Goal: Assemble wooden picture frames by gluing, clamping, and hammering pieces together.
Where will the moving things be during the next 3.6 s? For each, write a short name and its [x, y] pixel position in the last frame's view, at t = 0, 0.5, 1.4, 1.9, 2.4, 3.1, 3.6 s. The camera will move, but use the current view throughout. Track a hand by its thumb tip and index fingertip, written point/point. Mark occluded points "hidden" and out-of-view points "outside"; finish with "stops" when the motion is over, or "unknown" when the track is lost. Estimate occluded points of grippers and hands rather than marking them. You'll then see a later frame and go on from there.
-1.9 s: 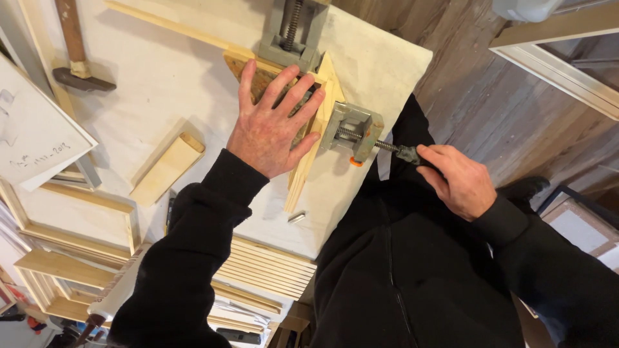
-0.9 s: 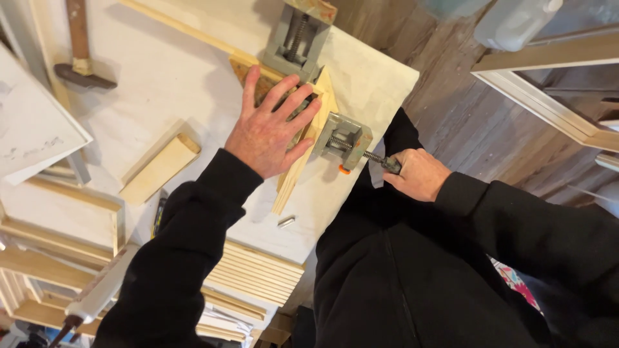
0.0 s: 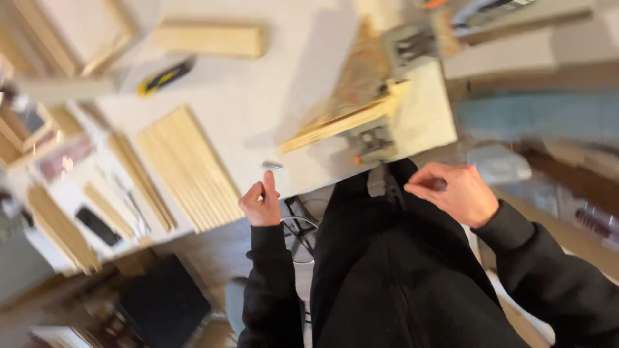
strip of metal staples: [273, 164] [304, 155] [289, 220] [296, 220] [309, 216] [280, 185] [264, 168]
left hand: [275, 174]/[274, 181] [302, 162]/[302, 155] [289, 223]/[299, 216] [294, 223]/[298, 221] [303, 221]/[309, 220] [282, 174]/[276, 166] [319, 202]/[303, 200]
right hand: [410, 190]/[414, 183] [359, 221]/[373, 216] [295, 222]/[281, 213] [304, 222]/[293, 214] [317, 216]/[311, 208] [321, 189]/[327, 200] [351, 178]/[356, 191]

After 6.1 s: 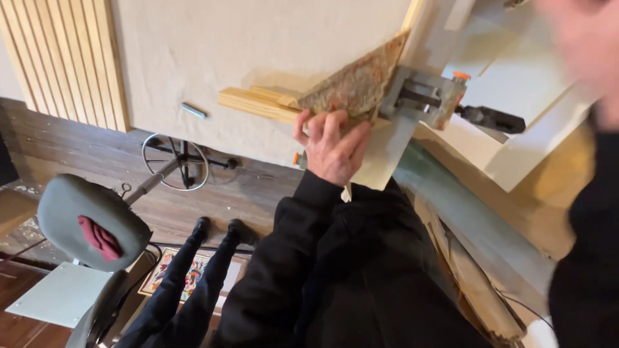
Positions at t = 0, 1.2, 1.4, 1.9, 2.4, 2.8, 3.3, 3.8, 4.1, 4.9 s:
wooden-handled hammer: hidden [377, 97] [390, 108] [417, 173] [406, 173] [394, 165] [386, 163] [384, 159] [383, 156] [408, 167]
left hand: [364, 135]/[366, 127] [343, 126]/[339, 121] [342, 126]/[341, 121] [342, 126]/[341, 126] [344, 128]/[340, 127] [344, 127]/[341, 122] stops
right hand: [496, 32]/[536, 20] [361, 115]/[377, 108] [374, 122]/[390, 115] [408, 213]/[416, 210] [400, 219]/[409, 209] [397, 219]/[407, 201] [394, 220]/[404, 196] [394, 219]/[403, 196] [394, 215]/[404, 195] [407, 231]/[414, 208]

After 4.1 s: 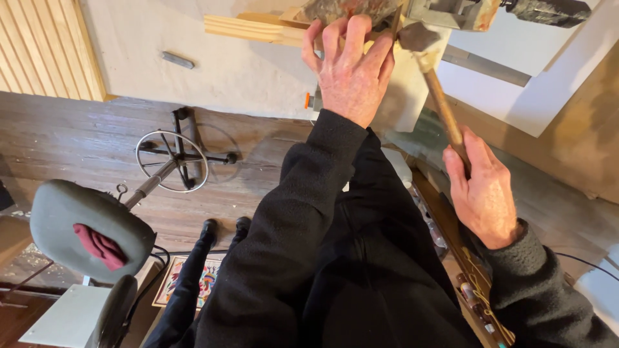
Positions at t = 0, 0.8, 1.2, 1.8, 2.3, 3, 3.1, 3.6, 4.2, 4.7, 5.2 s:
wooden-handled hammer: [433, 83] [474, 86] [503, 107] [447, 84] [486, 92] [437, 84] [433, 82] outside hidden hidden hidden
black clamp screw handle: [549, 10] [549, 10] [549, 10] [549, 10] [549, 10] [549, 10] [549, 10] [549, 10] [549, 10] [556, 23] [539, 45]
left hand: [386, 48]/[385, 40] [387, 48]/[385, 38] [396, 68]/outside [386, 66]/outside [389, 64]/outside [384, 64]/outside [385, 64]/outside [380, 121]/[368, 92] [363, 164]/[344, 164] [361, 168]/[349, 181] [334, 170]/[344, 173]
right hand: [451, 152]/[462, 127] [476, 164]/[481, 137] [491, 197]/[494, 175] [461, 171]/[473, 173] [473, 172]/[475, 168] [467, 157]/[473, 154] [467, 156]/[475, 155] outside [558, 31]/[556, 17] [506, 51]/[531, 39] [541, 46]/[525, 67]

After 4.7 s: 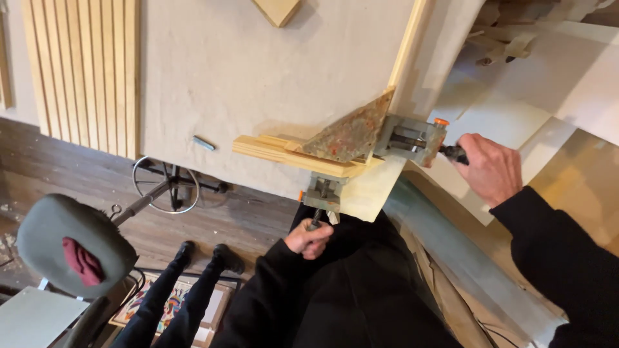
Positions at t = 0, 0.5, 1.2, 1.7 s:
black clamp screw handle: [460, 155] [465, 154] [471, 143] [471, 133]
left hand: [328, 228]/[316, 238] [304, 226]/[314, 229] [312, 226]/[313, 221] [340, 172]/[298, 143]
right hand: [444, 152]/[463, 145] [476, 147]/[465, 160] [483, 135]/[473, 143] [490, 124]/[496, 110]

